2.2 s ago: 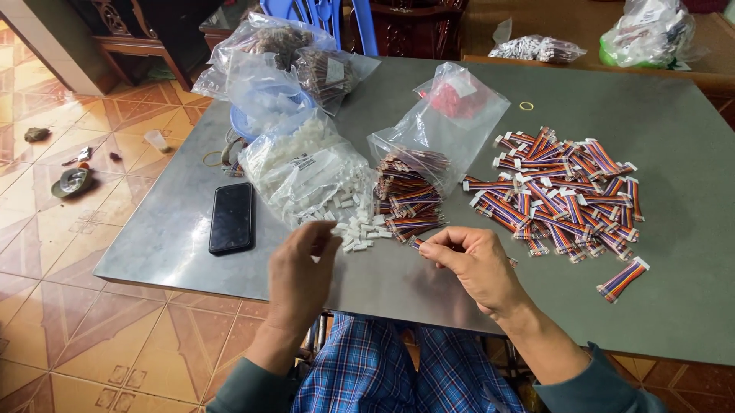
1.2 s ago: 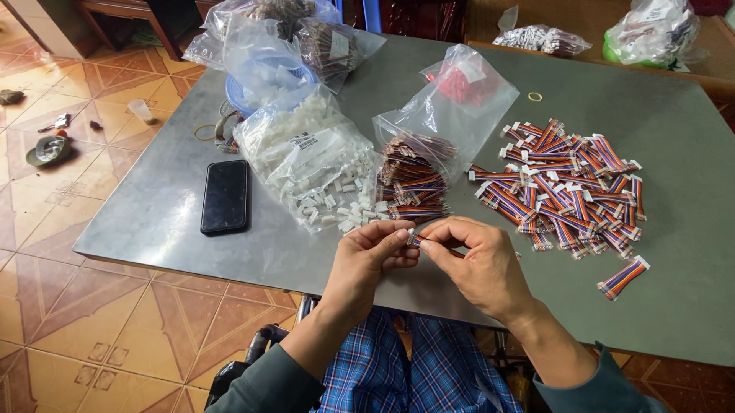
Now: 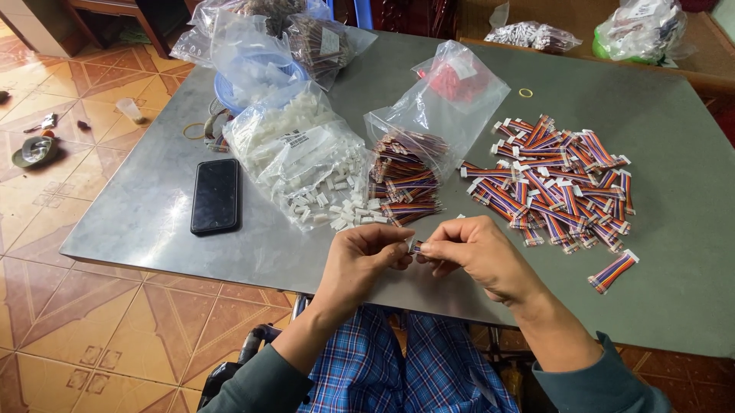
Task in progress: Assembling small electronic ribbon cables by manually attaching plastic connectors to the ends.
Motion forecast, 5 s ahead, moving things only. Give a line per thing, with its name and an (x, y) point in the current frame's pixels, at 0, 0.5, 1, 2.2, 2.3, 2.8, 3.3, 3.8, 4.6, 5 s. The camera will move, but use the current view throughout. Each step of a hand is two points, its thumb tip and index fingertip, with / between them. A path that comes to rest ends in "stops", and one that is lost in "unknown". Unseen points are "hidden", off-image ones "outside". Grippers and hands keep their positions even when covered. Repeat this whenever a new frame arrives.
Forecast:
multicolored ribbon cable: (420, 247) (416, 246) (416, 247) (407, 242) (407, 243) (409, 241) (414, 243) (417, 241) (484, 228) (495, 236)
white plastic connector: (411, 244) (408, 244) (408, 245) (401, 239) (401, 239) (402, 237) (403, 235) (405, 233) (471, 223) (468, 218)
left hand: (406, 247)/(410, 231) (402, 245)/(407, 229) (402, 247)/(406, 232) (396, 229)/(401, 232) (399, 230)/(402, 235) (403, 232)/(409, 246) (403, 229)/(407, 246) (401, 228)/(404, 249) (395, 239)/(383, 215) (408, 249)/(390, 227)
right hand: (422, 250)/(423, 258) (417, 241)/(417, 254) (421, 250)/(419, 258) (407, 244)/(406, 246) (407, 244)/(405, 249) (408, 239)/(404, 250) (402, 249)/(399, 255) (406, 246)/(404, 257) (472, 216)/(476, 214) (400, 249)/(395, 244)

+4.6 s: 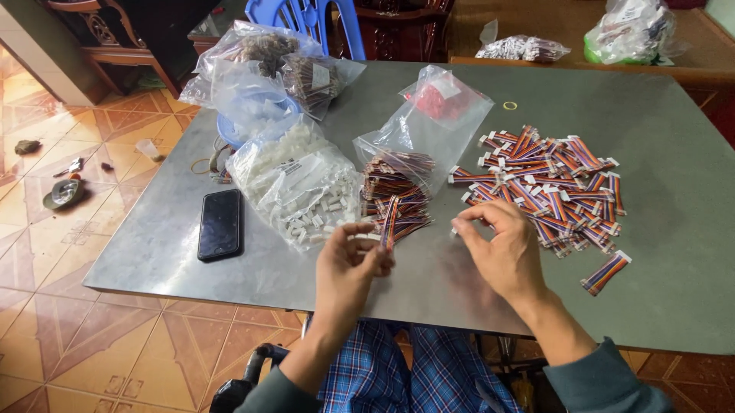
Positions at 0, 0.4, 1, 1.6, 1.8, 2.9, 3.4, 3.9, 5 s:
multicolored ribbon cable: (389, 223) (394, 234) (407, 248) (396, 279) (399, 282) (392, 265) (419, 258) (410, 254) (395, 242)
white plastic connector: hidden hidden hidden hidden hidden hidden hidden (336, 246) (382, 241)
left hand: (383, 250)/(372, 228) (393, 259)/(377, 239) (403, 269)/(392, 238) (394, 249)/(394, 250) (394, 250)/(391, 254) (383, 250)/(379, 266) (339, 253)/(327, 245) (346, 252)/(343, 246) (375, 238)/(384, 228)
right hand: (456, 224)/(460, 222) (387, 259)/(383, 255) (402, 251)/(400, 248) (377, 269)/(389, 276) (380, 272)/(391, 278) (384, 261)/(382, 271) (400, 249)/(404, 256) (397, 254)/(400, 260) (395, 245)/(399, 255)

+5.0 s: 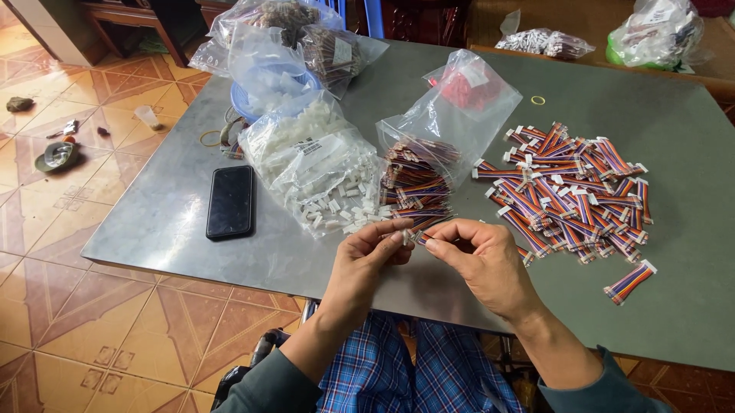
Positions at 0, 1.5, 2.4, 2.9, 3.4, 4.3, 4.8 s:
white plastic connector: (408, 236) (416, 245) (418, 250) (415, 248) (416, 250) (414, 243) (408, 243)
left hand: (402, 233)/(410, 222) (411, 238)/(419, 229) (409, 254)/(417, 238) (407, 251)/(416, 236) (409, 251)/(418, 236) (407, 245)/(414, 232) (410, 236)/(410, 251)
right hand: (425, 242)/(428, 253) (426, 253)/(426, 261) (427, 258)/(431, 266) (425, 250)/(424, 261) (422, 251)/(424, 261) (419, 253)/(420, 261) (409, 256)/(411, 254)

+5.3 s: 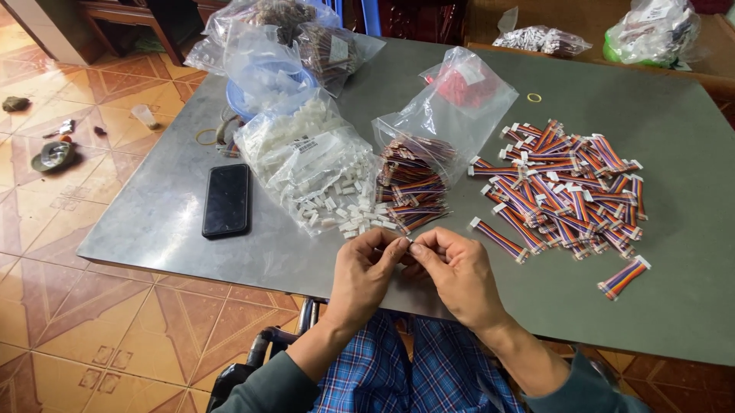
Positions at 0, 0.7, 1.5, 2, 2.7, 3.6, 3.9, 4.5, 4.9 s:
multicolored ribbon cable: (411, 245) (417, 248) (431, 271) (480, 233) (489, 216) stops
multicolored ribbon cable: hidden hidden hidden hidden (413, 227) (424, 256) (411, 265) (418, 257) (417, 242)
white plastic connector: (409, 240) (410, 238) (410, 238) (445, 220) (493, 196) stops
left hand: (409, 238)/(412, 249) (407, 235)/(410, 249) (401, 234)/(406, 250) (399, 210)/(398, 210) (407, 252)/(392, 234) (411, 251)/(413, 234) (409, 237)/(410, 241) (418, 254)/(413, 254) (416, 259)/(419, 266)
right hand: (412, 245)/(406, 257) (405, 253)/(404, 260) (407, 252)/(403, 263) (453, 242)/(461, 240) (410, 249)/(408, 243) (417, 244)/(419, 250) (391, 257)/(399, 262) (413, 244)/(416, 256) (410, 251)/(409, 249)

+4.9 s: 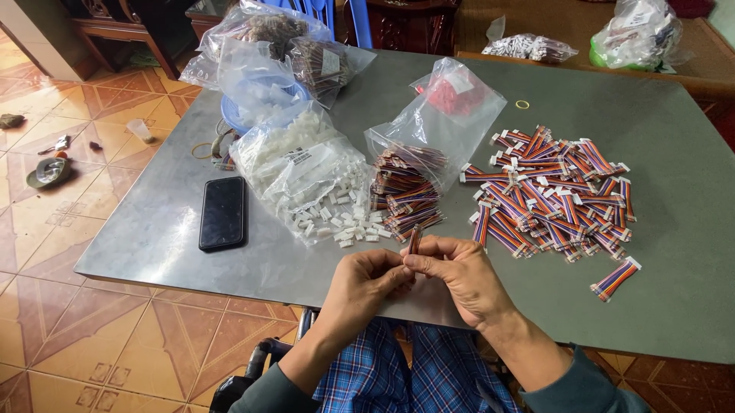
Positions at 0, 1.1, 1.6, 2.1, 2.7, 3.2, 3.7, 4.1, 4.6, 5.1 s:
multicolored ribbon cable: (412, 250) (416, 295) (422, 294) (410, 250) (421, 248) (415, 249) (412, 251) (414, 253) stops
left hand: (411, 267)/(415, 274) (412, 262)/(407, 262) (411, 258)/(407, 270) (414, 253)/(402, 243) (355, 252)/(344, 248) (393, 243)/(398, 234) (396, 243)/(402, 237) (398, 246)/(402, 239) stops
right hand: (405, 260)/(404, 258) (390, 274)/(406, 284) (404, 285)/(408, 289) (406, 254)/(406, 267) (415, 254)/(417, 257) (413, 253)/(414, 260) (413, 256)/(414, 263) (414, 256)/(413, 264) (415, 260)/(417, 269) (415, 258)/(417, 271)

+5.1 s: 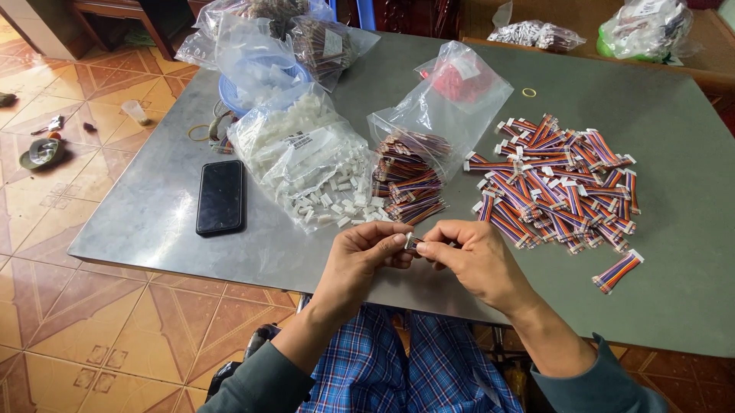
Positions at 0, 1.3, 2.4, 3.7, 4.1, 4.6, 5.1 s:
multicolored ribbon cable: (421, 244) (421, 247) (422, 248) (417, 244) (435, 246) (422, 262) (413, 246)
left hand: (404, 237)/(408, 230) (409, 239)/(409, 230) (410, 241)/(412, 231) (406, 236)/(407, 231) (401, 249)/(405, 239) (411, 234)/(411, 240) (408, 239)/(405, 246)
right hand: (420, 248)/(422, 260) (422, 250)/(426, 262) (421, 254)/(425, 265) (416, 248)/(416, 258) (425, 227)/(420, 228) (399, 250)/(404, 256) (405, 251)/(409, 256)

